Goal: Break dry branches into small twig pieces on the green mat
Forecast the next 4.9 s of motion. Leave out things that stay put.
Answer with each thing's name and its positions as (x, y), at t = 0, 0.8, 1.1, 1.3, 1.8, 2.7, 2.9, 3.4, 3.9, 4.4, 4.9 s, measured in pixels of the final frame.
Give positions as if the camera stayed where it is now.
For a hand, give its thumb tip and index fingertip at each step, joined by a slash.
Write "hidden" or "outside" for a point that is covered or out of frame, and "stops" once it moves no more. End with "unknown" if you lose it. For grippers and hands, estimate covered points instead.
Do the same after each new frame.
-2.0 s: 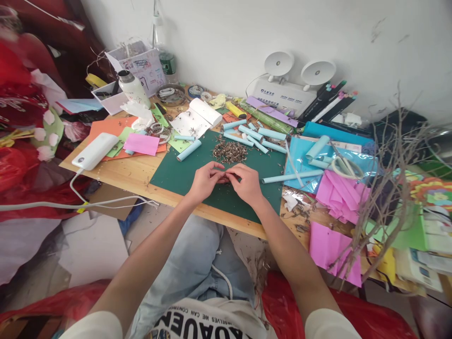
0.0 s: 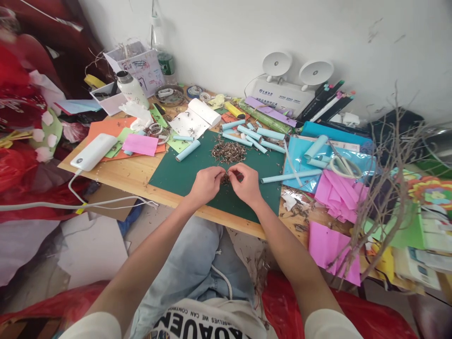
small dry brown twig: hidden hidden hidden hidden (216, 148) (218, 135) (217, 137) (216, 140) (229, 163) (228, 169) (221, 171)
left hand: (221, 174)/(226, 178) (219, 174)/(221, 175) (221, 178)/(218, 181) (211, 166)/(214, 164) (215, 150)/(217, 151) (214, 139)/(218, 137) (214, 141)/(217, 138) (216, 139)/(213, 137) (229, 166)/(226, 162) (229, 176)/(226, 167) (224, 173)/(221, 167)
right hand: (231, 172)/(228, 176) (226, 173)/(225, 176) (229, 173)/(229, 176) (230, 171)/(227, 173) (229, 170)/(227, 174) (227, 171)/(225, 176) (227, 171)/(225, 176) (232, 168)/(228, 163) (232, 166)/(231, 162) (231, 168)/(228, 169) (223, 174)/(221, 169)

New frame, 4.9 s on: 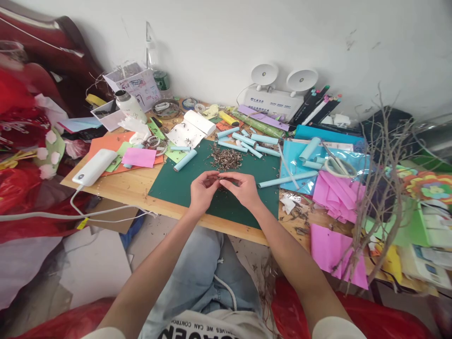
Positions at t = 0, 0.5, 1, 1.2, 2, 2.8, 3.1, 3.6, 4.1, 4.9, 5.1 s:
right hand: (221, 182)/(219, 177) (224, 178)/(221, 178) (223, 179)/(222, 175) (225, 178)/(222, 177) (226, 179)/(224, 182) (224, 179)/(222, 183) (222, 181)/(221, 185) (230, 175)/(226, 178) (224, 181)/(220, 184) stops

